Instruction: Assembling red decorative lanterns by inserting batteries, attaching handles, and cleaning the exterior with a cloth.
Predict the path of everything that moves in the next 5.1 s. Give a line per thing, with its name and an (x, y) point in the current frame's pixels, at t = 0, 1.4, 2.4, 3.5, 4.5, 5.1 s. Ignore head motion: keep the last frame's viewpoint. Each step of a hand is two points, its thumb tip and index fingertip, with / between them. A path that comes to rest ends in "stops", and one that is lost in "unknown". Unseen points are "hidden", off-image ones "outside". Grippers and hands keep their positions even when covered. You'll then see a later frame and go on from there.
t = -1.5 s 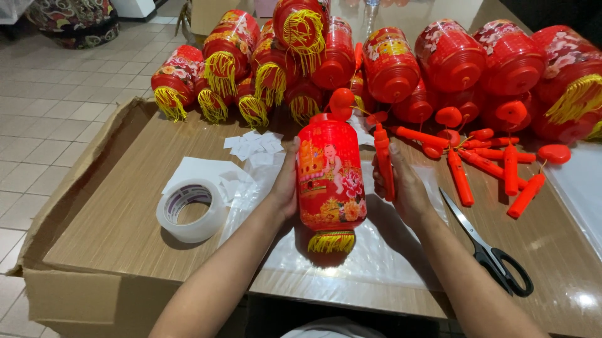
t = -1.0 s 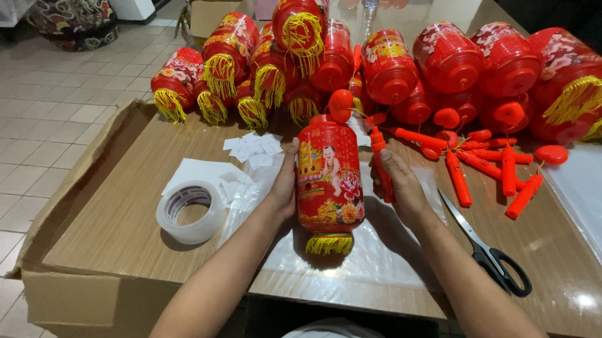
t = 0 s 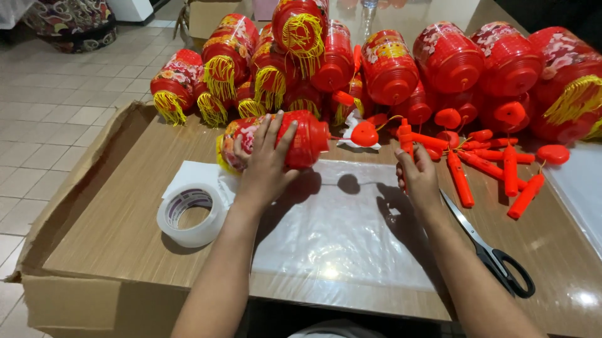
red lantern with yellow tassel: (275, 143) (249, 150) stops
red tube handle: (406, 150) (353, 188) (352, 193) (350, 190) (353, 195) (346, 191)
small red handle cap: (404, 130) (334, 183) (332, 186) stops
left hand: (298, 171)/(296, 124) (340, 196)/(337, 181) (341, 189)/(335, 185) (340, 194)/(337, 182) (344, 199)/(337, 184) (338, 186)/(324, 191)
right hand: (398, 150)/(398, 158) (346, 194)/(340, 182) (345, 201)/(345, 187) (347, 199)/(339, 184) (351, 206)/(349, 189) (335, 206)/(336, 185)

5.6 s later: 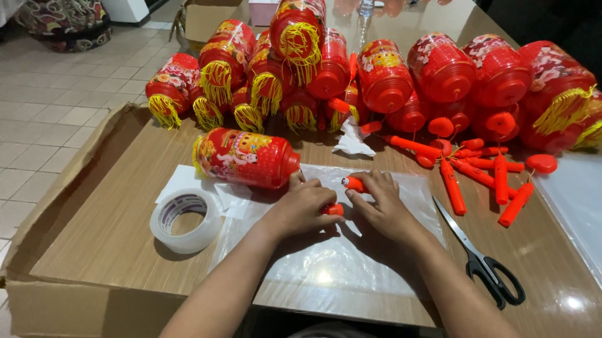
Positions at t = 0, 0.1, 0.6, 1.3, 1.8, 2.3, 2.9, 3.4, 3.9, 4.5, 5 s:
red tube handle: (359, 185) (359, 187) (361, 184) (380, 178) (377, 186) (394, 154) (388, 156) (350, 188) (365, 177) (387, 183) (357, 214)
small red handle cap: (333, 210) (339, 219) (316, 247) stops
blue and silver battery: (345, 181) (345, 183) (341, 186) (331, 178) (359, 190) (369, 178) (381, 163) (390, 155) stops
left hand: (342, 220)/(329, 208) (347, 231)/(336, 217) (345, 192)/(342, 178) (331, 180)/(325, 175) (349, 193)/(340, 188) (342, 189)/(343, 186) (344, 192)/(339, 183) (339, 188)/(338, 184) (352, 203)/(350, 195) (335, 183)/(335, 179) (343, 194)/(335, 191)
right hand: (348, 196)/(345, 180) (349, 197)/(346, 182) (353, 195)/(352, 180) (366, 189)/(365, 176) (357, 200)/(356, 179) (385, 158)/(391, 143) (374, 167)/(390, 143) (353, 200)/(356, 184) (375, 171)/(368, 165) (375, 168)/(381, 170) (351, 201)/(352, 186)

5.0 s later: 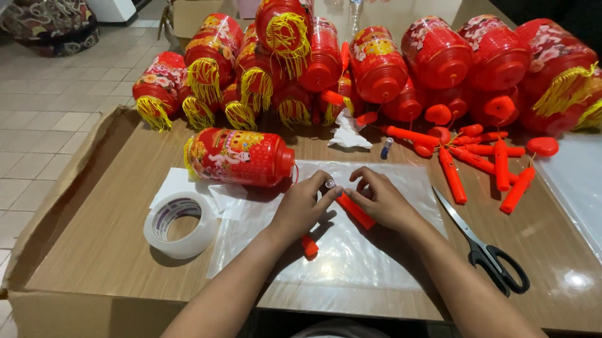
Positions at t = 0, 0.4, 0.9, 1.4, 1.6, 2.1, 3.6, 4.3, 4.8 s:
red tube handle: (355, 209) (360, 211) (355, 216) (354, 224) (355, 210) (339, 184) (358, 203) (350, 189) (350, 191)
small red handle cap: (309, 247) (309, 247) (309, 247) (309, 247) (309, 247) (309, 247) (320, 188) (324, 190) (326, 191)
blue and silver battery: (330, 185) (342, 188) (401, 150) (399, 151) stops
left hand: (339, 190)/(331, 188) (345, 200)/(339, 189) (351, 223)/(356, 205) (354, 235)/(354, 216) (358, 221)/(355, 203) (347, 191)/(339, 180) (326, 199)/(326, 183) stops
right hand: (348, 196)/(348, 182) (351, 204)/(340, 178) (395, 158)/(401, 145) (394, 158)/(400, 147) (394, 160)/(403, 146) (352, 186)/(345, 169) (345, 199)/(337, 190) (350, 201)/(342, 181) (347, 203)/(340, 184)

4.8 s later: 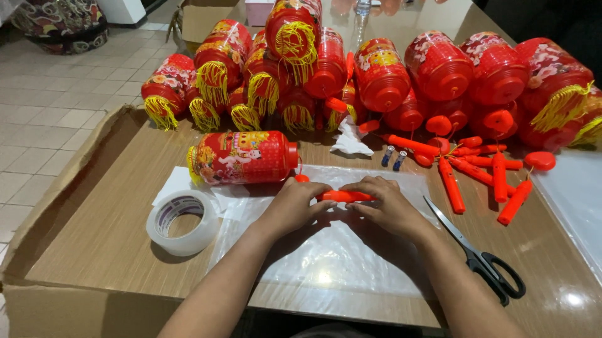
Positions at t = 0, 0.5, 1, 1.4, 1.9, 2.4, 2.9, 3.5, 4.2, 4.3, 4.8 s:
red tube handle: (352, 196) (351, 210) (361, 213) (356, 212) (348, 208) (349, 201) (354, 200) (354, 191) (351, 194) (353, 196) (351, 200)
left hand: (331, 206)/(330, 190) (333, 215)/(336, 198) (335, 214)/(341, 198) (341, 213)/(340, 202) (339, 213)/(340, 199) (334, 208)/(334, 194) (337, 207)/(337, 192) (333, 199)/(331, 186) stops
right hand: (349, 208)/(342, 189) (351, 212)/(338, 209) (360, 215)/(345, 212) (355, 216)/(344, 214) (356, 207)/(348, 213) (357, 200)/(352, 198) (362, 190)/(357, 200) (364, 193)/(361, 194) (364, 193)/(362, 200) (365, 190)/(362, 207) (360, 197)/(354, 208)

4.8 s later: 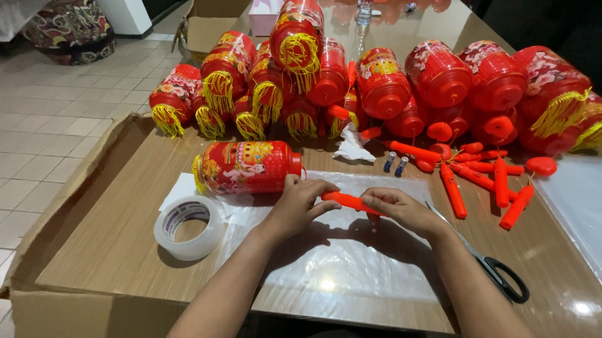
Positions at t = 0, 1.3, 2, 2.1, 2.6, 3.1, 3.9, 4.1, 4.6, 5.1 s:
red lantern with yellow tassel: (248, 167) (265, 172) (327, 179) (332, 184) (333, 192) (320, 193) (316, 193) (315, 190) (311, 189) (326, 194)
red tube handle: (354, 203) (399, 177) (397, 178) (386, 178) (366, 189) (365, 203) (365, 196) stops
small red handle cap: (329, 196) (375, 157) (401, 151) (386, 152) (358, 164) (350, 187) (347, 180) hidden hidden hidden
crumpled white tissue: (353, 146) (353, 146) (353, 146) (353, 146) (353, 146) (353, 146) (356, 121) (333, 153) (313, 156) (359, 142)
left hand: (340, 204)/(337, 190) (301, 200)/(288, 153) (312, 184)/(304, 141) (302, 170)/(308, 144) (310, 151)/(306, 155) (290, 144)/(319, 163) (287, 147)/(321, 167) (287, 145)/(321, 162) (284, 145)/(293, 164) (286, 146)/(329, 161)
right hand: (362, 200)/(357, 211) (415, 175)/(394, 187) (390, 195)/(381, 183) (378, 194)/(370, 171) (356, 196)/(352, 178) (361, 191)/(363, 178) (358, 151)/(355, 138) (333, 191)/(331, 181) (319, 202)/(304, 175) (355, 172)/(342, 156)

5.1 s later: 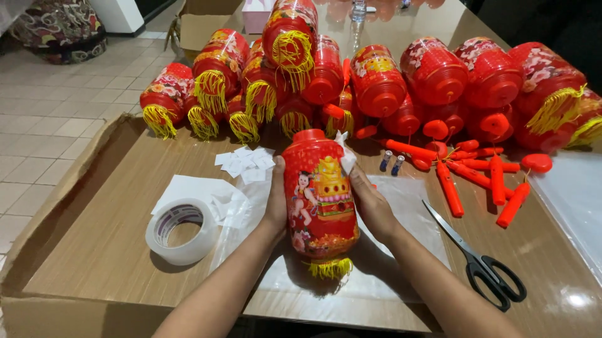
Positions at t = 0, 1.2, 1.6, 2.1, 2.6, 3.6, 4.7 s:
red lantern with yellow tassel: (320, 197) (343, 203) (328, 188) (328, 187) (310, 182) (336, 200) (330, 203)
crumpled white tissue: (345, 155) hidden (368, 187) (380, 187) (386, 183) (395, 177) (396, 204)
left hand: (278, 149)/(322, 163) (324, 185)/(319, 164) (323, 177)/(307, 163) (321, 172)/(310, 165) (290, 157)/(313, 170) (332, 192)/(323, 167) (334, 192)/(324, 174)
right hand: (349, 175)/(336, 158) (389, 163)/(360, 172) (366, 166)/(324, 175) (369, 158)/(347, 170) (336, 199)/(343, 159) (387, 166)/(375, 149) (380, 156)/(371, 146)

